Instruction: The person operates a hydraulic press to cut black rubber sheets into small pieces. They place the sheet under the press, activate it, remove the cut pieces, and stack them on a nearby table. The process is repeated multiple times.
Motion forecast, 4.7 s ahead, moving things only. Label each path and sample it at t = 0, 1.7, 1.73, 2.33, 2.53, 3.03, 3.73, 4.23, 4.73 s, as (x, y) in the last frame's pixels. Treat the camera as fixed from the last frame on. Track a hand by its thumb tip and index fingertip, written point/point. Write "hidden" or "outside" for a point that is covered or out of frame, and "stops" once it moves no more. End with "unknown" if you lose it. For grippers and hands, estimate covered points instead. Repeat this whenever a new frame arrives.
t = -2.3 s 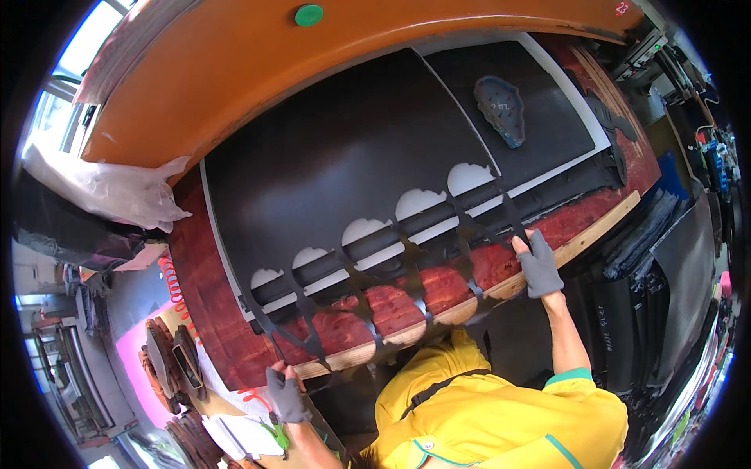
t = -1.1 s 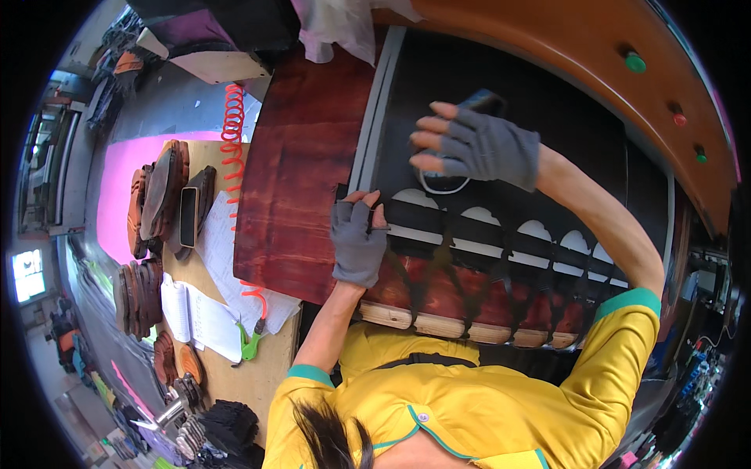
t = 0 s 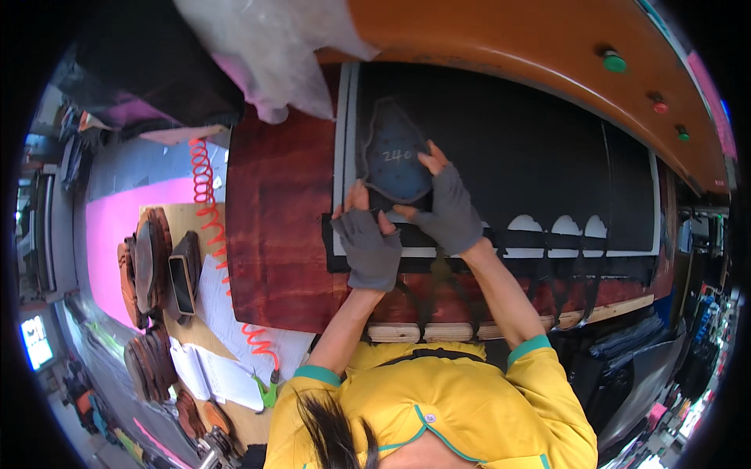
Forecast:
blue metal cutting die marked 240: (395, 155) hidden hidden (404, 168) (390, 191) (477, 214) (460, 187) hidden hidden
red sliding press board with wooden handle: (452, 299) (489, 230) (490, 231) (486, 331) (486, 331) (486, 331) (486, 331) (532, 235) (519, 203)
left hand: (378, 216)/(359, 188) (450, 245)/(441, 242) (450, 245)/(441, 242) (410, 213)/(369, 190) (395, 228)/(355, 204) (398, 248)/(379, 243) (437, 237)/(429, 218) (465, 240)/(459, 220) (461, 229)/(458, 220)
right hand: (403, 207)/(422, 162) (476, 249)/(484, 252) (477, 248)/(485, 252) (416, 229)/(452, 185) (386, 227)/(401, 167) (465, 267)/(486, 189) (458, 234)/(484, 208) (582, 129)/(653, 153) (474, 245)/(484, 231)

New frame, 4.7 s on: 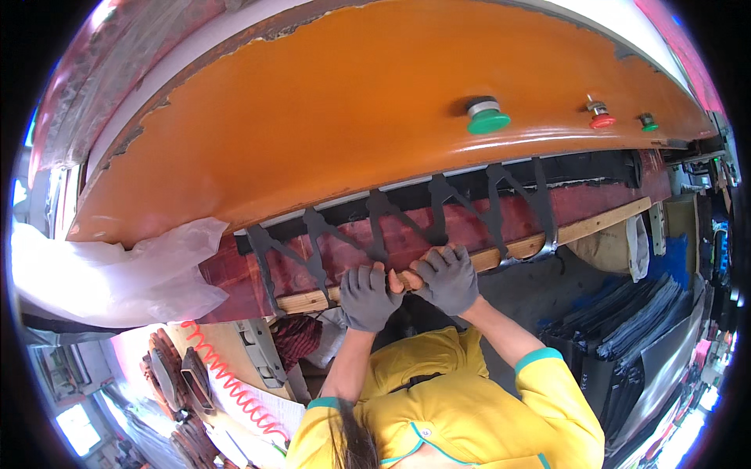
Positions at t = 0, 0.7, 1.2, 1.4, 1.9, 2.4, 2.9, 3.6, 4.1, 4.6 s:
blue metal cutting die marked 240: hidden (326, 188) (332, 246) (355, 247) (419, 239) (401, 194) hidden hidden (382, 174) (388, 232)
red sliding press board with wooden handle: (417, 232) (411, 292) (412, 375) (412, 375) (412, 375) (412, 375) (462, 246) (452, 231) (453, 287) (445, 362)
left hand: (389, 271)/(379, 265) (396, 302)/(379, 308) (352, 287)/(312, 273) (361, 300)/(347, 299) (383, 315)/(360, 310) (371, 264)/(350, 251) (512, 105)/(517, 55) (408, 270)/(398, 270) (422, 306)/(409, 307) (415, 286)/(367, 262)
right hand: (412, 282)/(417, 264) (418, 307)/(427, 300) (345, 291)/(338, 231) (374, 305)/(372, 228) (428, 286)/(449, 238) (408, 234)/(435, 186) (432, 281)/(444, 270) (429, 257)/(440, 253) (443, 306)/(453, 298) (398, 278)/(393, 221)

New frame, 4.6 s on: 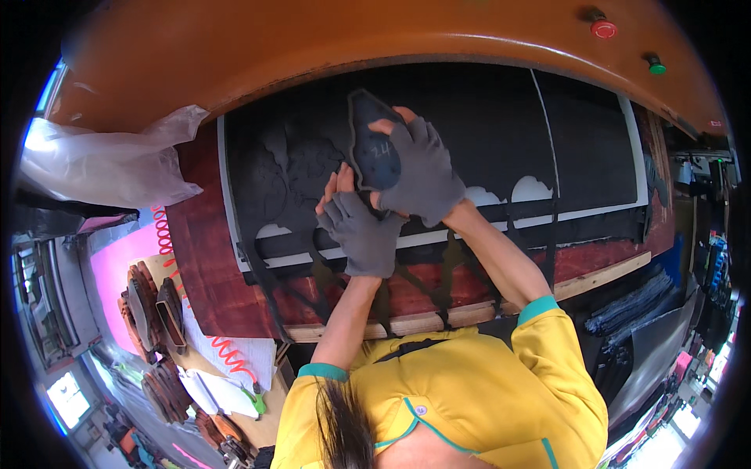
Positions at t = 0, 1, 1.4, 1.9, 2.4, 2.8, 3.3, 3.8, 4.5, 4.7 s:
blue metal cutting die marked 240: (375, 145) (461, 158) (448, 122) (438, 74) (438, 74) (438, 74) (438, 74) (440, 135) (534, 138) (524, 141)
large black rubber sheet: (417, 100) (417, 100) (417, 100) (417, 100) (417, 100) (417, 100) (417, 100) (417, 100) (418, 167) (422, 178)
red sliding press board with wooden handle: (422, 287) (422, 287) (422, 287) (458, 175) (460, 145) (458, 142) (449, 200) (461, 297) stops
left hand: (399, 209)/(350, 172) (404, 228)/(366, 212) (398, 183)/(366, 164) (495, 25)/outside (416, 191)/(401, 162) (411, 181)/(402, 172) (430, 237)/(418, 230) (452, 214)/(415, 177) (433, 268)/(415, 223) (428, 283)/(419, 244)
right hand: (381, 193)/(381, 129) (465, 213)/(485, 163) (461, 176)/(481, 133) (444, 202)/(457, 187) (435, 186)/(445, 180) (439, 167)/(452, 170) (450, 219)/(462, 224) (448, 185)/(467, 123) (535, 194)/(544, 124) (518, 184)/(536, 123)

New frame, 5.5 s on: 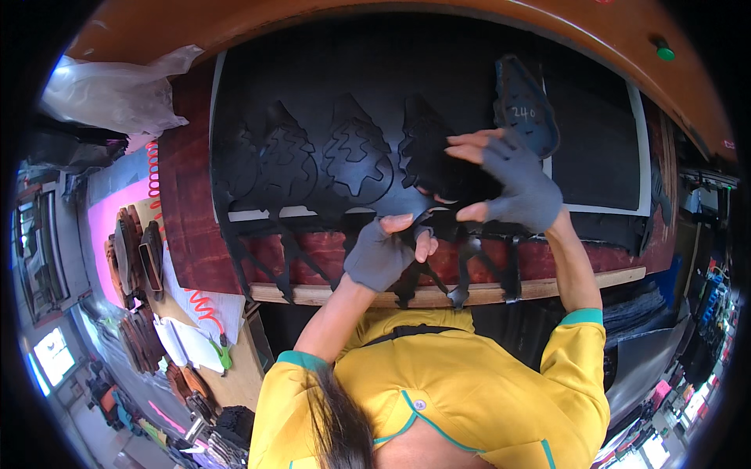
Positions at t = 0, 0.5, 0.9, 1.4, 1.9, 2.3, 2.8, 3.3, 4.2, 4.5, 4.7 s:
large black rubber sheet: (381, 106) (363, 110) (324, 111) (309, 118) (324, 99) (325, 96) (329, 89) (312, 78) (363, 77) stops
bunch of cut black rubber pieces: (440, 162) outside (348, 174) (344, 63) (288, 153) (290, 169) (215, 174) (271, 63) (348, 148) (364, 164) (357, 196)
left hand: (399, 215)/(429, 220) (360, 222)/(367, 209) (341, 219)/(367, 195) (325, 239)/(316, 214) (307, 225)/(306, 203) (303, 228)/(306, 203) (259, 216)/(260, 195) (247, 216)/(249, 193) (345, 176)/(334, 148) (363, 176)/(350, 162) (350, 214)/(329, 199)
right hand: (466, 200)/(457, 155) (462, 31)/(463, 18) (367, 204)/(343, 153) (357, 39)/(359, 22) (307, 178)/(289, 163) (319, 181)/(296, 156) (241, 155)/(216, 141) (303, 56)/(313, 51) (433, 198)/(456, 142) (388, 104)/(396, 89) (413, 117)/(388, 104)

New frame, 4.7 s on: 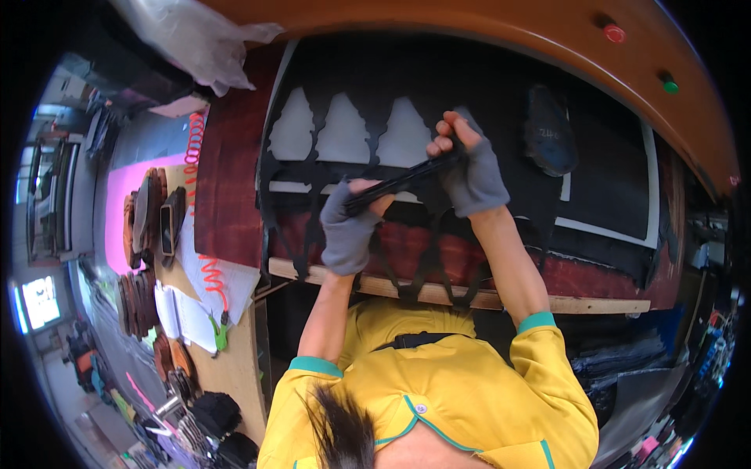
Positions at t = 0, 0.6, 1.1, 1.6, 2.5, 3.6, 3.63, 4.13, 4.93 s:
bunch of cut black rubber pieces: (402, 181) (327, 326) (306, 403) (306, 435) (210, 408) (203, 419) stops
green air blow gun with coiled red hose: (219, 334) (219, 334) (219, 334) (219, 334) (219, 334) (219, 334) (219, 334) (231, 314) (184, 399)
left hand: (389, 202)/(373, 185) (334, 293)/(342, 255) (293, 370)/(291, 331) (308, 424)/(307, 406) (221, 417)/(234, 420) (220, 406)/(215, 414) (220, 406)/(215, 413) (214, 405)/(211, 419) (213, 402)/(211, 417)
right hand: (459, 122)/(439, 110) (324, 368)/(307, 334) (309, 430)/(286, 416) (310, 441)/(297, 430) (202, 401)/(186, 389) (206, 375)/(192, 375) (209, 364)/(192, 362) (242, 301)/(226, 299) (194, 394)/(188, 375)

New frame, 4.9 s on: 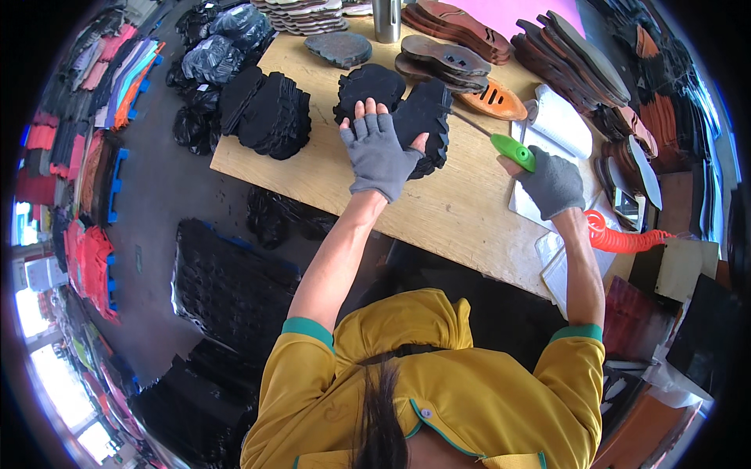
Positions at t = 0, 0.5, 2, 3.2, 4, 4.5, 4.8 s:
green air blow gun with coiled red hose: (513, 150) (534, 173) (530, 197) (451, 122) (539, 189) (543, 196) (543, 196)
left hand: (422, 135)/(380, 106) (427, 135)/(384, 104) (384, 164)/(372, 150) (411, 146)/(391, 114) (405, 142)/(385, 111) (403, 217)/(399, 217) (438, 335)/(435, 330)
right hand: (498, 162)/(526, 164) (515, 181)/(536, 177) (529, 226)/(547, 202) (449, 139)/(479, 138) (531, 202)/(553, 201) (453, 293)/(458, 294) (428, 325)/(430, 325)

